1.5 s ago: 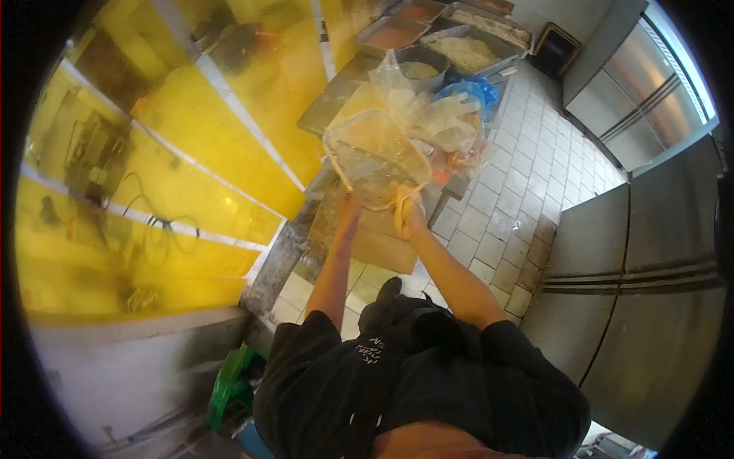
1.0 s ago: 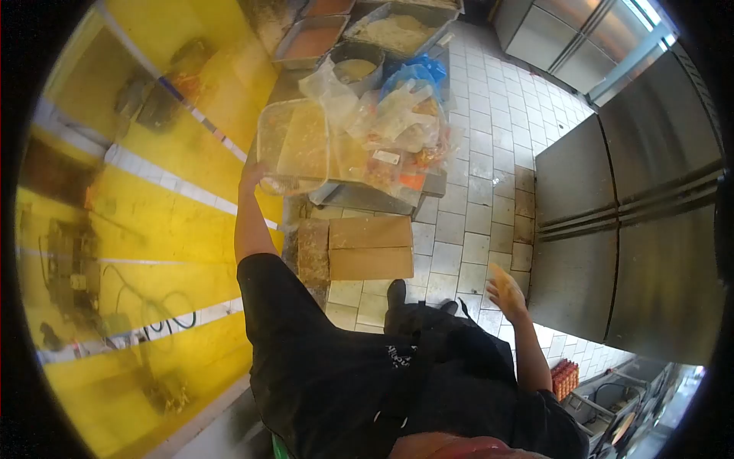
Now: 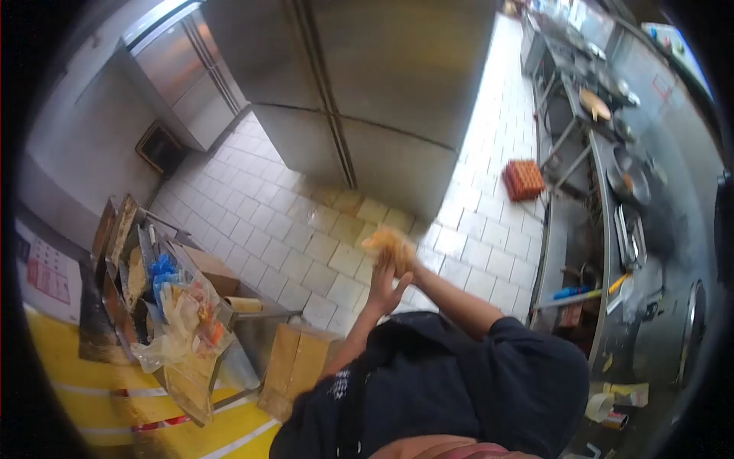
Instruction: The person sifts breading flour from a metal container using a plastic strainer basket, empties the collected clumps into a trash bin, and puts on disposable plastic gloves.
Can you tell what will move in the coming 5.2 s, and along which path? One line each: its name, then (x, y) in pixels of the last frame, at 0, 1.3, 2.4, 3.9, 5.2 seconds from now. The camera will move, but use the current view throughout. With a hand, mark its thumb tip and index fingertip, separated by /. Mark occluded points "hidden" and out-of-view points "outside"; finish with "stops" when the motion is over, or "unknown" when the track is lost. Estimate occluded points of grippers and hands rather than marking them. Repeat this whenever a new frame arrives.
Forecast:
flour-coated used plastic glove: (388, 246) (532, 357) hidden hidden hidden
left hand: (407, 276)/(393, 252) (530, 354)/(539, 349) (533, 180)/(547, 189) (273, 187)/(281, 174) (145, 304)/(147, 311)
right hand: (402, 232)/(383, 228) (529, 363)/(538, 361) (540, 211)/(545, 190) (331, 190)/(317, 177) (164, 228)/(161, 231)

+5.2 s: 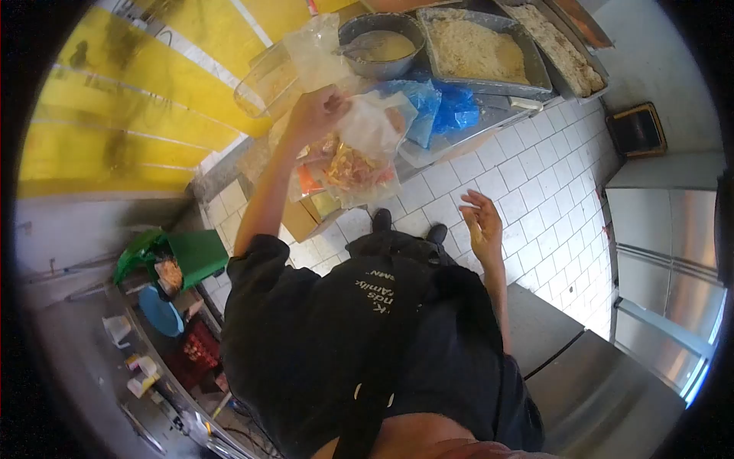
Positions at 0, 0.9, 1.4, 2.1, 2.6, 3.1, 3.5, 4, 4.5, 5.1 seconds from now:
clear disposable plastic glove: (373, 124) (385, 137) (473, 154) (496, 172) hidden hidden hidden hidden hidden hidden
clear disposable plastic glove: hidden hidden (372, 117) (372, 117) (357, 110) (401, 150) (401, 176) (449, 175) (432, 161) (427, 173)
left hand: (347, 105)/(337, 104) (411, 166)/(404, 157) (470, 205)/(473, 199) (488, 227)/(501, 227) (352, 86)/(335, 81) (395, 164)/(391, 145) (392, 178)/(375, 164) (457, 181)/(456, 174) (425, 142)/(417, 134) (421, 147)/(438, 140)
right hand: (465, 210)/(471, 191) (396, 163)/(386, 153) (491, 152)/(468, 142) (511, 150)/(496, 128) (517, 153)/(511, 133) (419, 170)/(417, 163) (415, 177)/(417, 175) (443, 176)/(448, 163) (450, 183)/(450, 179) (450, 192)/(453, 187)

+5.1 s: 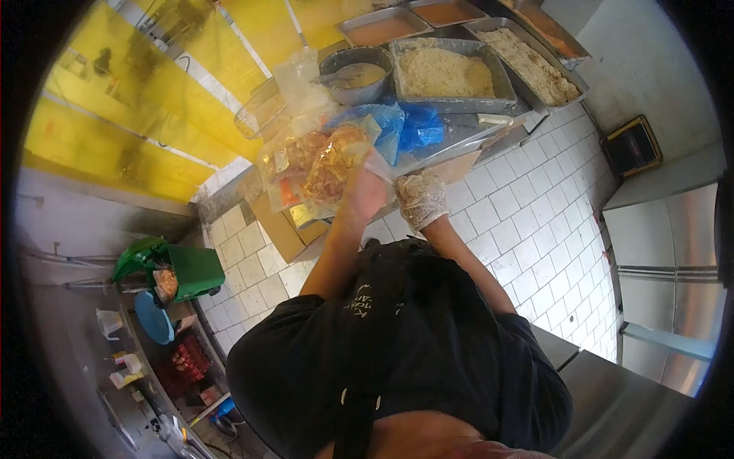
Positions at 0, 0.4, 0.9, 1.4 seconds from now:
clear disposable plastic glove: (372, 172) (384, 152) (420, 173) (413, 141)
left hand: (366, 150)/(383, 144) (378, 154)/(389, 138) (404, 164)/(419, 149) (394, 137)/(406, 124)
right hand: (400, 193)/(404, 190) (408, 200)/(414, 199) (449, 187)/(446, 180) (450, 130)/(448, 131)

